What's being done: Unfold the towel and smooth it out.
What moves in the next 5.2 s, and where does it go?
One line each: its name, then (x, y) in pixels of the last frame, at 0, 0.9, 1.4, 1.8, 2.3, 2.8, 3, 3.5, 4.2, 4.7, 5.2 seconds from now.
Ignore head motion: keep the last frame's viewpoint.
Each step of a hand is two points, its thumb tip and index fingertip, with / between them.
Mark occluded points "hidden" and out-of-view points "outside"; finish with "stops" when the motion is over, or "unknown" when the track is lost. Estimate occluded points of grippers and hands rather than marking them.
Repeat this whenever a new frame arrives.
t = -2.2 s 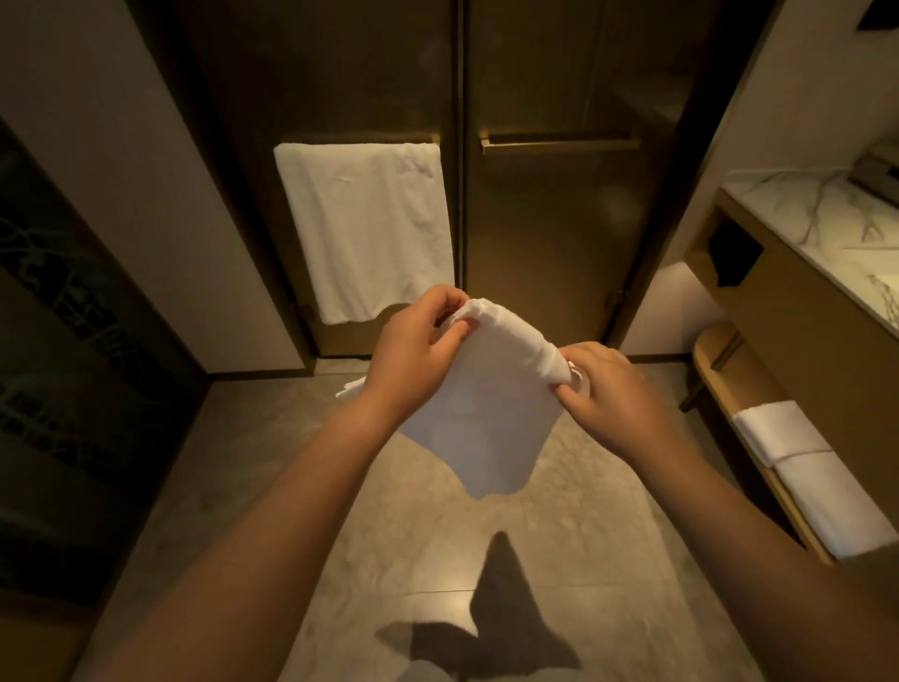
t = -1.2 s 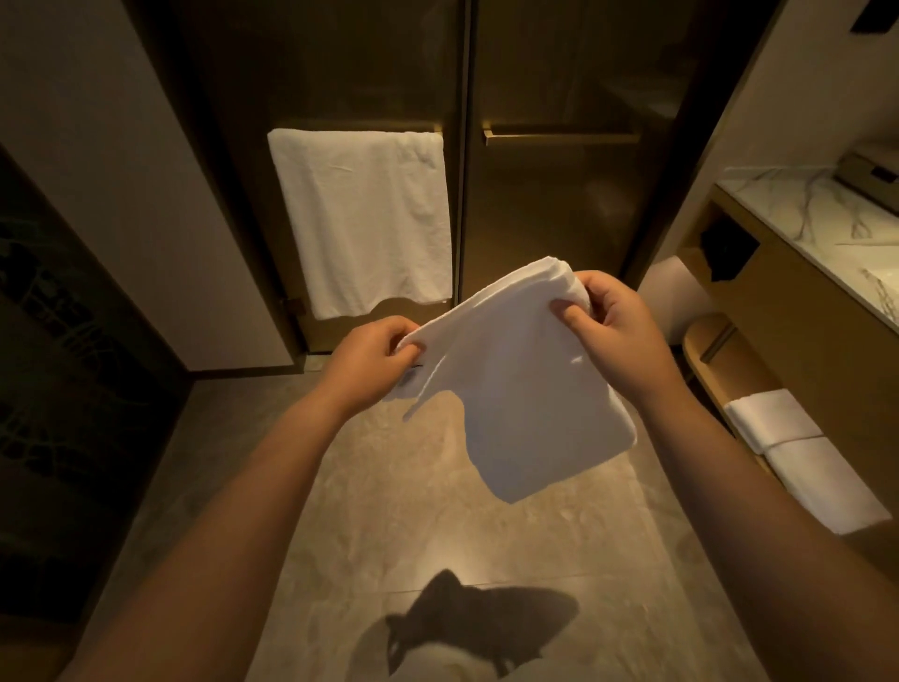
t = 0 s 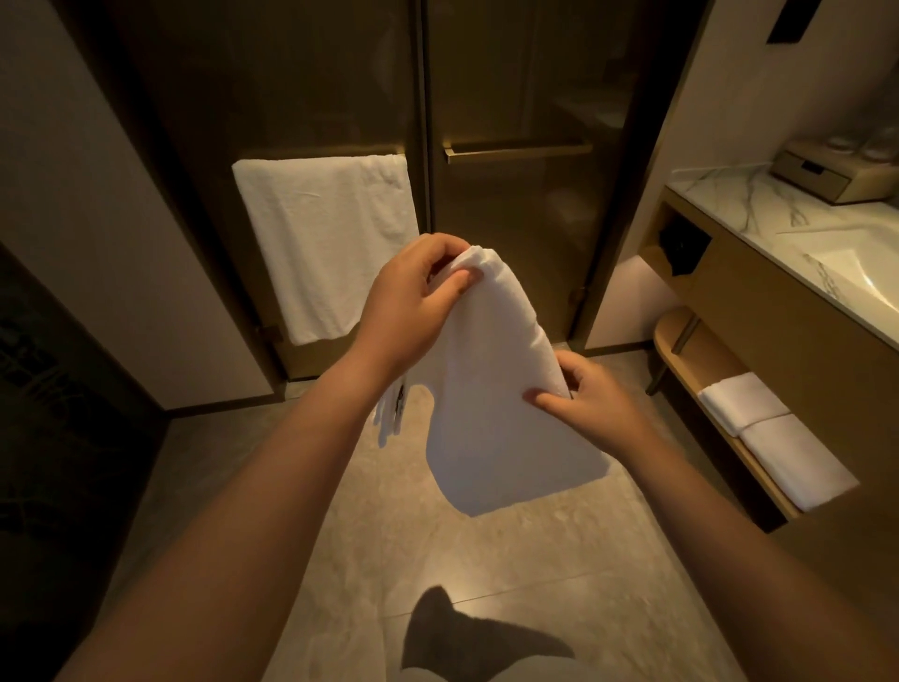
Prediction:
small white towel: (492, 394) (492, 450) (497, 437) (473, 414) (470, 416) (478, 411) (479, 419) (477, 452) (464, 422) (482, 429) (476, 416)
left hand: (476, 262)/(477, 253) (471, 390)/(475, 368) (458, 346)/(465, 335) (406, 330)/(413, 324) (393, 382)/(398, 380) (482, 443)/(468, 440) (459, 409)/(466, 414) (448, 377)/(443, 346) (415, 358)/(417, 331) (376, 366)/(376, 359) (357, 336)/(353, 333)
right hand: (516, 387)/(525, 365) (489, 395)/(494, 376) (518, 407)/(526, 380) (556, 407)/(559, 395) (486, 337)/(498, 340) (482, 322)/(490, 327) (489, 318)/(495, 321) (468, 354)/(453, 346) (510, 358)/(509, 358) (579, 369)/(582, 364) (579, 373)/(594, 367)

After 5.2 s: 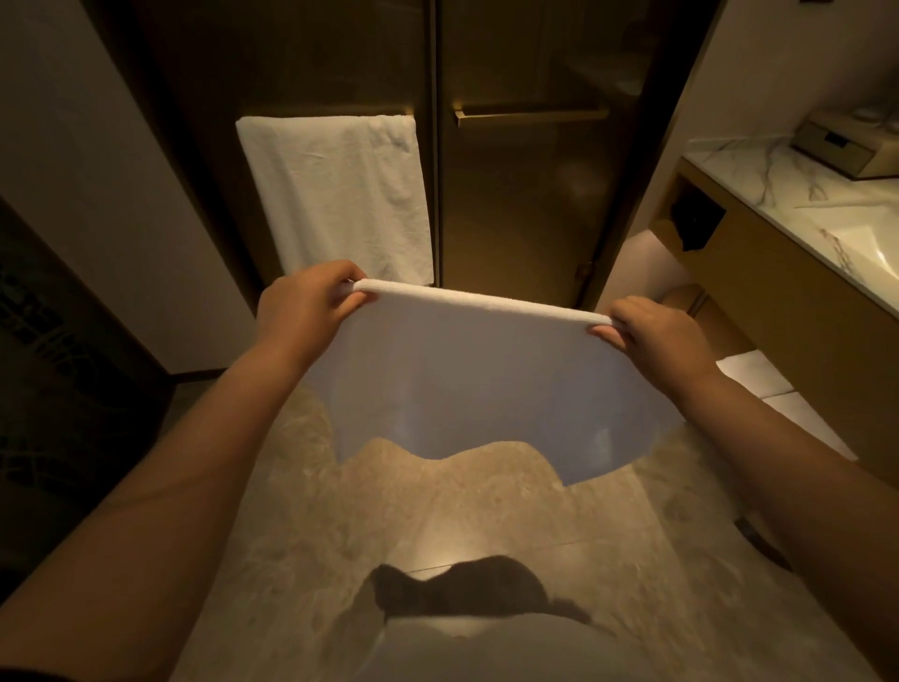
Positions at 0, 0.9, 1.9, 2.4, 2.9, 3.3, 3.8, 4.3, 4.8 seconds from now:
small white towel: (485, 373) (440, 406) (465, 406) (460, 405) (491, 413) (469, 423) (479, 424) (463, 408) (438, 404)
left hand: (368, 288)/(363, 285) (466, 331)/(450, 323) (452, 314)/(461, 302) (438, 347)/(443, 338) (477, 315)/(478, 323) (482, 291)/(483, 300) (463, 332)/(470, 323) (453, 359)/(443, 350) (420, 314)/(420, 303)
right hand: (590, 333)/(605, 328) (476, 366)/(485, 338) (474, 340)/(470, 329) (485, 304)/(479, 307) (514, 305)/(531, 298) (468, 383)/(495, 371) (480, 333)/(487, 336) (454, 313)/(458, 320) (460, 339)/(462, 343)

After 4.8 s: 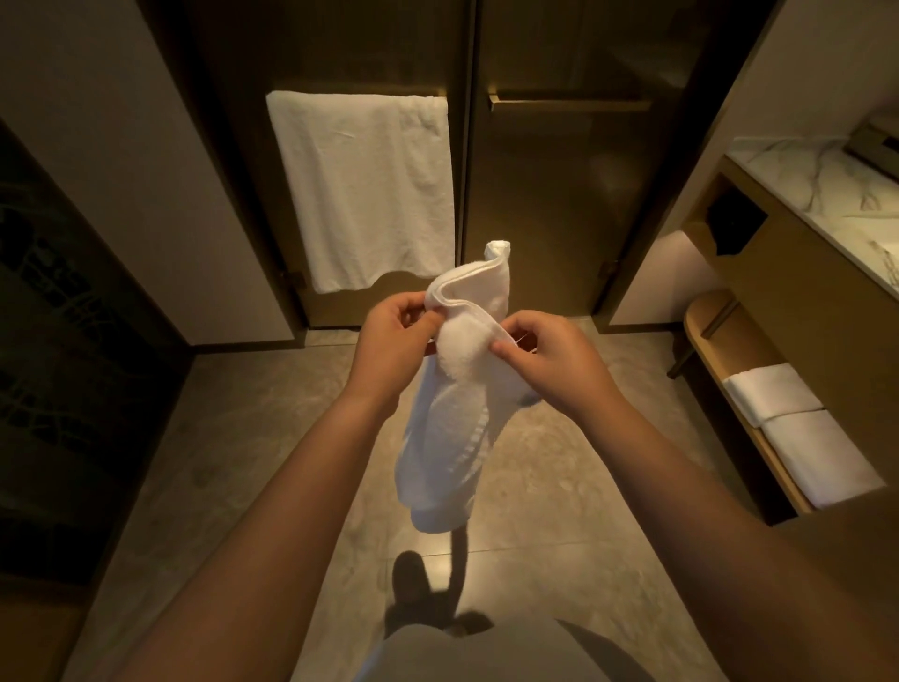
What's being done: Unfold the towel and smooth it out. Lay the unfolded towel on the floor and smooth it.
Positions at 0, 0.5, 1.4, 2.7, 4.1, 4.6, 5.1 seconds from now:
small white towel: (457, 401) (477, 469) (474, 446) (472, 429) (619, 344) (603, 323) (576, 276)
left hand: (444, 307)/(445, 296) (500, 390)/(483, 369) (465, 347)/(469, 355) (351, 321)/(346, 328) (505, 294)/(499, 300) (505, 273)/(498, 278) (496, 251)/(494, 255)
right hand: (484, 336)/(485, 339) (484, 347)/(484, 356) (490, 363)/(475, 332) (630, 335)/(621, 320) (727, 276)/(724, 282) (689, 267)/(686, 269) (660, 256)/(660, 258)

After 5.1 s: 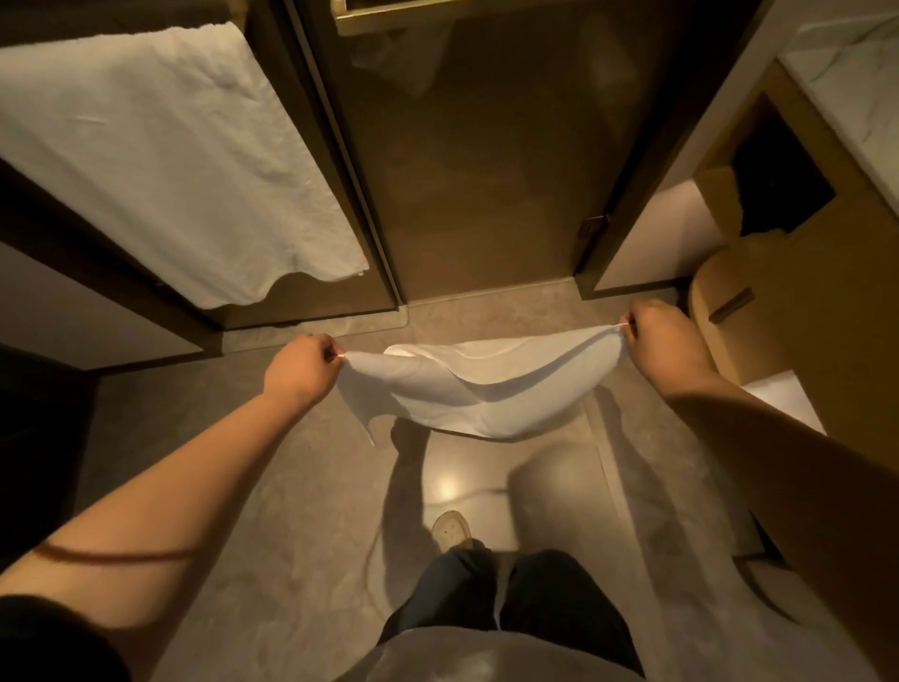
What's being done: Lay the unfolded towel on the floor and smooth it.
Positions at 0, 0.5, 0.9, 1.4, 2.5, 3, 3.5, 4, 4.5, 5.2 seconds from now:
small white towel: (480, 387) (518, 349) (548, 350) (481, 337) (495, 308) (504, 281) (501, 337) (494, 363) (493, 372) (491, 371)
left hand: (343, 356)/(342, 360) (382, 329)/(379, 333) (412, 320)/(410, 324) (353, 321)/(357, 325) (373, 282)/(370, 287) (394, 260)/(392, 260) (404, 328)/(402, 323) (398, 377)/(398, 377) (390, 416)/(393, 412) (459, 414)/(457, 399)
right hand: (628, 333)/(629, 334) (640, 286)/(639, 288) (654, 270)/(656, 277) (601, 296)/(605, 295) (605, 248)/(616, 235) (616, 216)/(614, 216) (592, 297)/(592, 296) (587, 345)/(588, 345) (589, 385)/(590, 385) (577, 393)/(577, 390)

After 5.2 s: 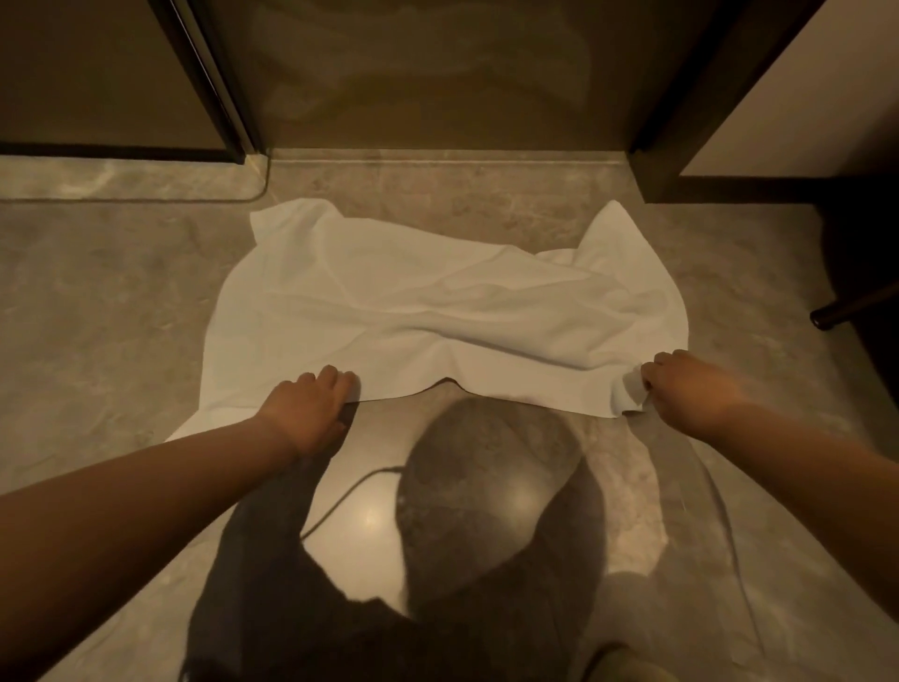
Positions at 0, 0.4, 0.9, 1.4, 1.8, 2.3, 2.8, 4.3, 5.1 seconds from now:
small white towel: (442, 312) (438, 311) (436, 312) (442, 316) (426, 356) (432, 370) (450, 376) (480, 337) (489, 347)
left hand: (347, 417)/(347, 376) (347, 402)/(352, 374) (394, 397)/(406, 348) (446, 407)/(437, 391) (460, 505)/(447, 498) (449, 544)/(443, 529) (509, 347)/(499, 299) (529, 356)/(512, 317) (357, 270)/(340, 228)
right hand: (656, 389)/(653, 382) (666, 390)/(664, 390) (661, 371)/(659, 372) (704, 408)/(697, 402) (722, 472)/(711, 464) (718, 493)/(710, 491) (615, 288)/(618, 262) (631, 313)/(654, 285) (424, 323)/(424, 279)

